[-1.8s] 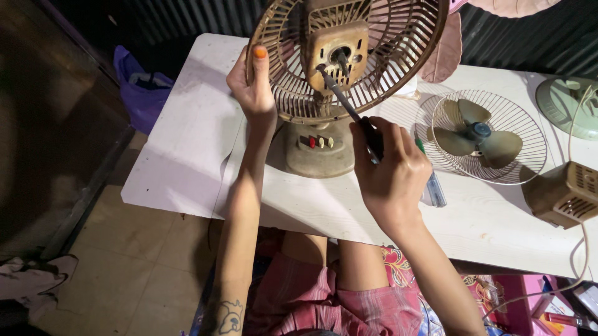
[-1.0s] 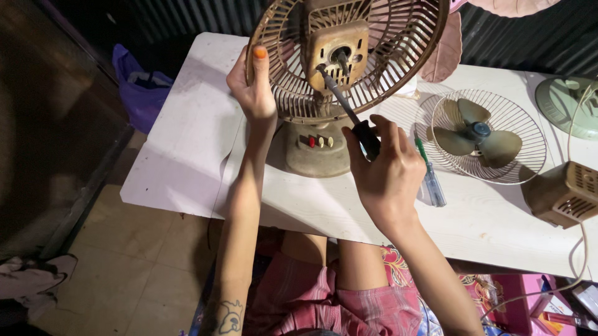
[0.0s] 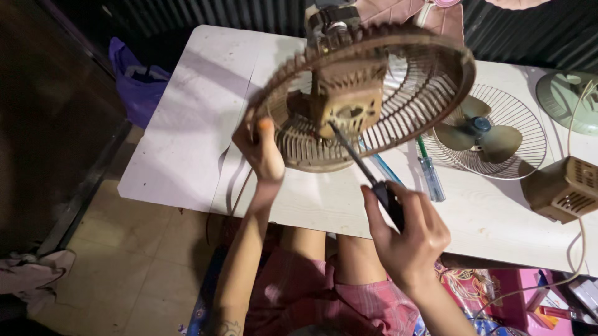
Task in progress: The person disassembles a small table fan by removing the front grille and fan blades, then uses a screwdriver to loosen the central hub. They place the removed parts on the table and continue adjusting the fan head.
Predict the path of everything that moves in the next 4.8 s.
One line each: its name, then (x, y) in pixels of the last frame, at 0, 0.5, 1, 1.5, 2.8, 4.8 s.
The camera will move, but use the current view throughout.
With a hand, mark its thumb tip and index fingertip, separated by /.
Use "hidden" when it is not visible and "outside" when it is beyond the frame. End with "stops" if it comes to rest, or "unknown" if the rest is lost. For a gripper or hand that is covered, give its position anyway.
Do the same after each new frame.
brown plastic fan grille with motor cover: (357, 97) (354, 149) (359, 162) (412, 205) (405, 195) (445, 167)
black-handled screwdriver: (377, 185) (378, 215) (371, 220) hidden (476, 228) (535, 191)
left hand: (266, 124)/(270, 113) (296, 184)/(292, 165) (302, 193)/(287, 170) (359, 215)/(354, 210) (365, 257)/(374, 198) (344, 272)/(382, 256)
right hand: (370, 191)/(390, 186) (373, 220)/(387, 214) (377, 226)/(379, 226) (457, 237)/(426, 224) (451, 252)/(449, 229) (490, 242)/(492, 245)

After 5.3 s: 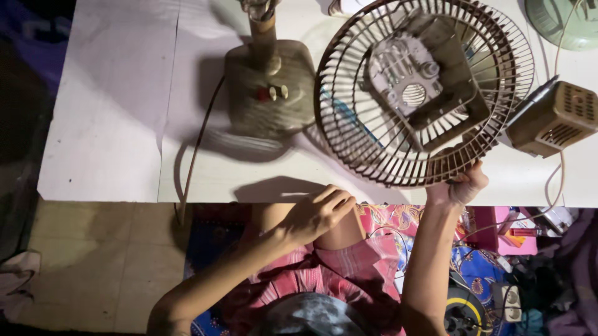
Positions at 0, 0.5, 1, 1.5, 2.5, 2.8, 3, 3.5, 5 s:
brown plastic fan grille with motor cover: (417, 91) (435, 92) (490, 65) (387, 69) (332, 102) (279, 99) (251, 98) (263, 91) (286, 91)
black-handled screwdriver: (528, 101) (579, 99) outside (480, 96) (430, 122) (428, 114) (414, 117) stops
blue toothbrush: (353, 119) (353, 119) (353, 119) (353, 119) (353, 119) (353, 119) (353, 119) (354, 100) (307, 124)
left hand: (338, 210)/(351, 198) (341, 133)/(348, 121) (360, 84)/(367, 68) (271, 91)/(288, 95) (218, 125)/(220, 130) (178, 119)/(190, 143) (148, 112)/(174, 124) (173, 97)/(182, 130) (215, 91)/(220, 121)
right hand: (475, 162)/(476, 165) (504, 173)/(493, 123) (527, 151)/(543, 125) (447, 121)/(449, 115) (426, 126)/(437, 115) (424, 127)/(437, 115) (389, 141)/(408, 117) (371, 138)/(375, 131) (339, 158)/(338, 153)

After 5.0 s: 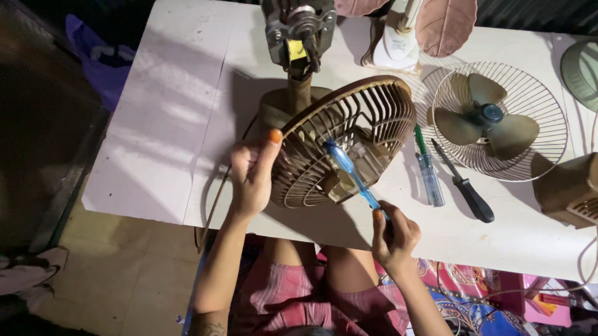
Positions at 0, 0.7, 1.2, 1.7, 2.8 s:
brown plastic fan grille with motor cover: (338, 142) (342, 139) (350, 143) (352, 140) (335, 126)
blue toothbrush: (358, 181) (381, 177) (366, 176) (368, 177) (366, 155)
left hand: (273, 137)/(272, 163) (283, 139)/(278, 170) (296, 139)/(285, 169) (300, 134)/(298, 152) (273, 108)/(279, 128)
right hand: (378, 206)/(378, 201) (392, 207)/(388, 203) (383, 205)/(381, 199) (383, 207)/(377, 203) (378, 193)/(379, 189)

